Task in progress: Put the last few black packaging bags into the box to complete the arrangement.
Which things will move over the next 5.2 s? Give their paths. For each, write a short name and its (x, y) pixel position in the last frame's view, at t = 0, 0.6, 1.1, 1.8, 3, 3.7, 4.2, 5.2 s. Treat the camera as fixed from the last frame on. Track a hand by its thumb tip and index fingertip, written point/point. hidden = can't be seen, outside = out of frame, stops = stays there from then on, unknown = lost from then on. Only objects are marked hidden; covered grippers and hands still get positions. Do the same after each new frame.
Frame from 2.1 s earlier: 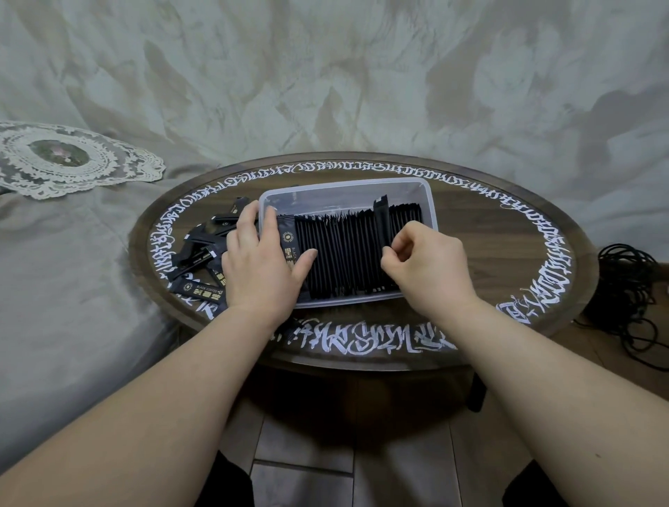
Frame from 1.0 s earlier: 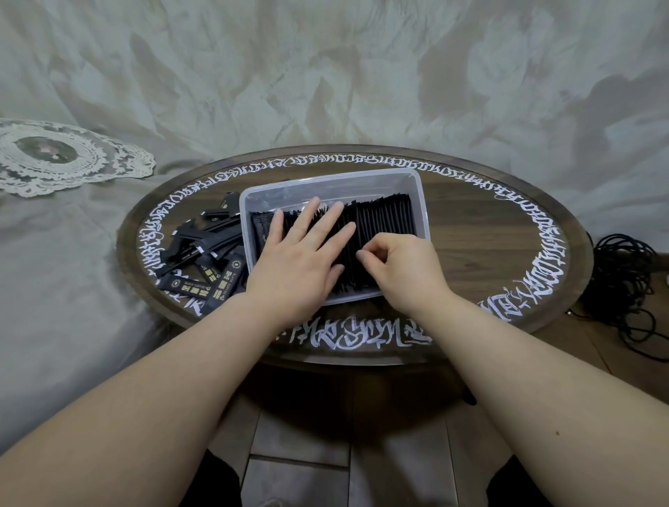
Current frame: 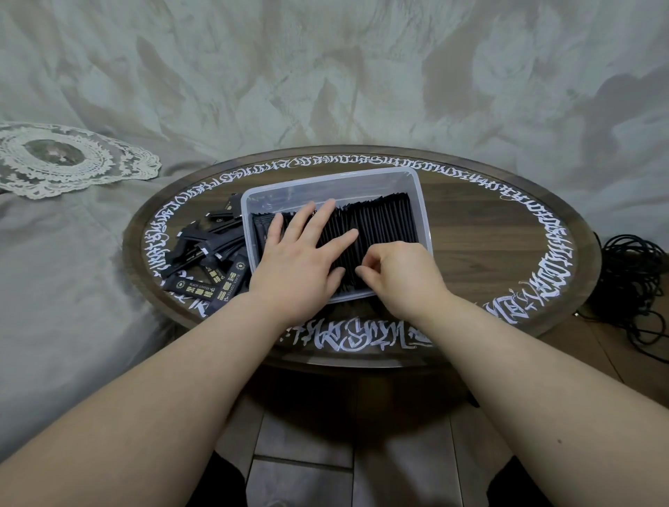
clear plastic box: (338, 236) (338, 236) (338, 236) (338, 236) (353, 239) (391, 239) (390, 232) (376, 221)
left hand: (342, 263)/(354, 222) (344, 263)/(353, 215) (347, 270)/(356, 218) (354, 275)/(341, 204) (280, 233)/(283, 221) (308, 250)/(316, 230) (345, 260)/(355, 224) (255, 284)/(246, 267)
right hand: (354, 261)/(360, 265) (357, 261)/(360, 259) (359, 255)/(359, 196) (350, 270)/(353, 191) (306, 262)/(327, 246) (327, 291)/(336, 272) (376, 276)/(382, 254) (279, 309)/(296, 298)

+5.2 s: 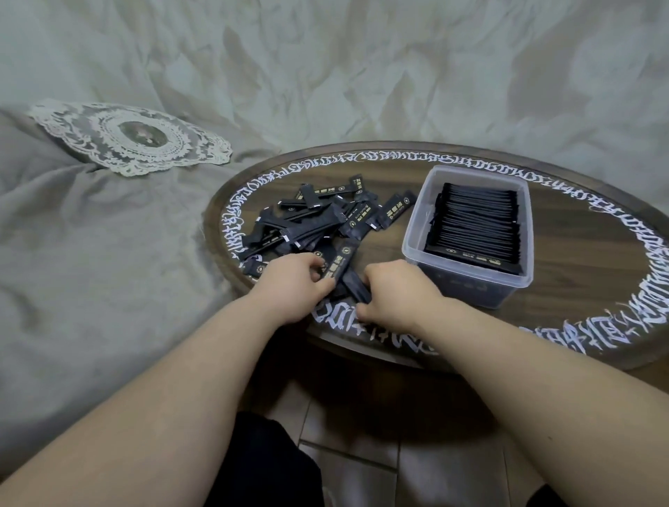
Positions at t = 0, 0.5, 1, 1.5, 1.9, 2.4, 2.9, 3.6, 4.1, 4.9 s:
stack of black sachets: hidden hidden (364, 231) (371, 231) (368, 221) (351, 225) (387, 221) (351, 295) (360, 289) (367, 286)
loose pile of black sachets: (310, 222) (317, 216) (326, 211) stops
left hand: (333, 276)/(322, 258) (303, 230)/(291, 208) (350, 255)/(338, 231) (331, 270)/(331, 234) (314, 253)/(318, 230) (319, 236)/(329, 221) (319, 228)/(320, 220) (316, 268)/(318, 252) (352, 322)/(344, 250) (328, 284)/(342, 245)
right hand: (355, 303)/(373, 294) (349, 263)/(360, 264) (357, 230)/(370, 237) (359, 247)/(368, 246) (371, 229)/(366, 202) (346, 238)/(338, 206) (388, 230)/(379, 201) (343, 328)/(359, 260) (359, 315)/(368, 252) (383, 310)/(372, 269)

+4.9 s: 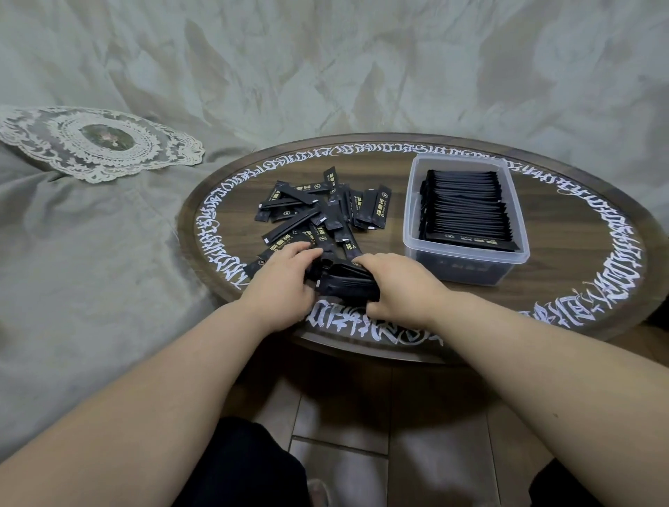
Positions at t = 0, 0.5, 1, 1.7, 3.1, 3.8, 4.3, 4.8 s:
stack of black sachets: (346, 282) (346, 281) (348, 282) (358, 291) (388, 206) (462, 185) (456, 183) (456, 183)
left hand: (307, 282)/(319, 243) (300, 245)/(305, 263) (354, 294)/(345, 239) (361, 321)/(355, 254) (374, 231)/(380, 171) (425, 202)/(424, 160) (381, 210)/(372, 173) (281, 261)/(274, 221)
right hand: (363, 305)/(350, 264) (366, 300)/(358, 264) (345, 309)/(347, 248) (357, 314)/(372, 272) (390, 232)/(394, 185) (458, 207)/(476, 160) (402, 226)/(403, 166) (316, 249)/(329, 208)

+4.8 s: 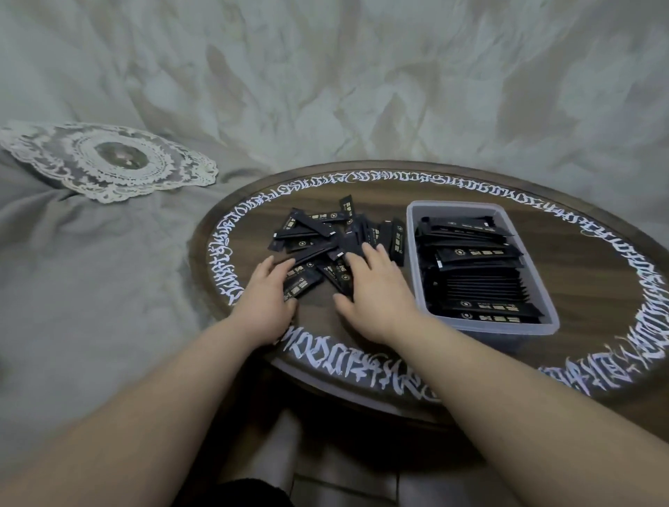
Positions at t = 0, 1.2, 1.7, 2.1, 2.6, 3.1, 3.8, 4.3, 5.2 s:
bunch of black sachets: (374, 243) (350, 266) (354, 261) (356, 267) (366, 267) (425, 253) (478, 246) (447, 260) (443, 270)
loose pile of black sachets: (319, 238) (315, 243) (313, 245) (311, 246) (302, 247) stops
left hand: (296, 297)/(290, 254) (327, 279)/(307, 262) (322, 305)/(297, 269) (330, 276)/(304, 263) (316, 264)/(317, 264) (382, 214)/(382, 217) (433, 274)/(415, 234) (394, 278)/(391, 250) (432, 255)/(413, 220)
right hand: (334, 289)/(348, 245) (339, 283)/(359, 245) (342, 278)/(363, 244) (364, 276)/(365, 265) (384, 283)/(375, 266) (442, 270)/(429, 224) (503, 267)/(487, 227) (456, 287)/(447, 235) (458, 284)/(455, 229)

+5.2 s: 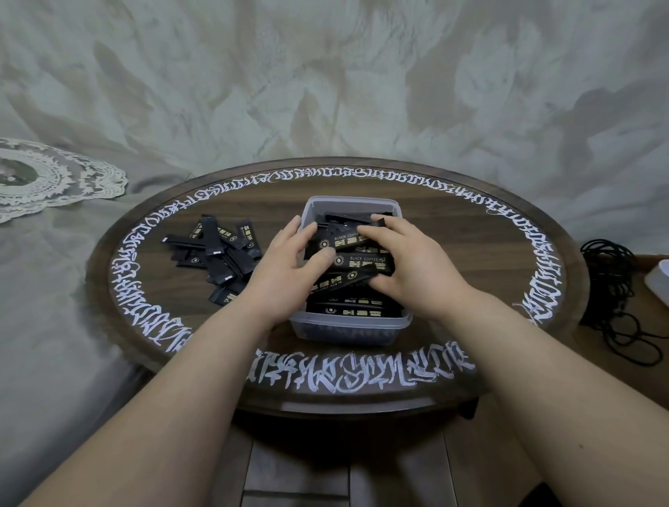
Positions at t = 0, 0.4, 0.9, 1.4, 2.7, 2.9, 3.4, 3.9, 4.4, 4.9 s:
bunch of black sachets: (347, 261) (355, 256) (353, 254) (355, 257) (351, 265) (350, 264) (353, 273) (353, 291) (351, 296) (347, 287)
left hand: (333, 247)/(317, 214) (341, 275)/(329, 227) (344, 274)/(349, 242) (341, 283)/(347, 235) (324, 262)/(333, 234) (327, 261)/(329, 227) (333, 279)/(315, 231) (340, 321)/(336, 298) (339, 317)/(338, 288) (322, 293)/(323, 275)
right hand: (365, 273)/(357, 219) (362, 264)/(365, 223) (382, 246)/(370, 215) (370, 269)/(370, 207) (361, 257)/(360, 221) (368, 249)/(360, 230) (366, 273)/(365, 238) (372, 320)/(364, 282) (368, 322)/(363, 281) (364, 295)/(367, 279)

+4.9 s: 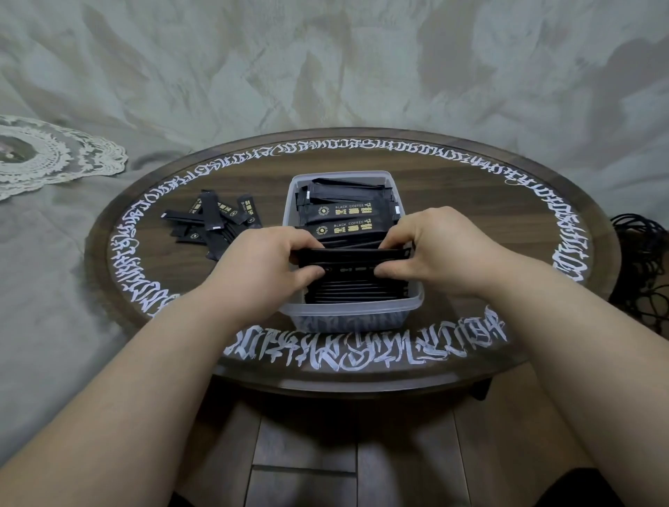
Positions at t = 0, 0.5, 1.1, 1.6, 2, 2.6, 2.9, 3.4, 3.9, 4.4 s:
bunch of black sachets: (351, 260) (352, 275) (343, 270) (348, 261) (346, 260) (347, 261) (346, 260) (347, 263) (344, 237) (345, 251)
left hand: (324, 266)/(326, 247) (322, 290)/(335, 257) (316, 274)/(331, 254) (321, 258)/(329, 244) (327, 272)/(322, 232) (328, 277)/(329, 230) (325, 269)/(328, 239) (325, 279)/(333, 248) (320, 246)/(325, 218) (328, 256)/(326, 233)
right hand: (370, 268)/(373, 252) (376, 287)/(366, 260) (366, 275)/(360, 257) (376, 257)/(371, 248) (376, 262)/(370, 243) (366, 273)/(364, 238) (369, 269)/(363, 241) (378, 273)/(368, 250) (374, 245)/(366, 221) (364, 257)/(360, 235)

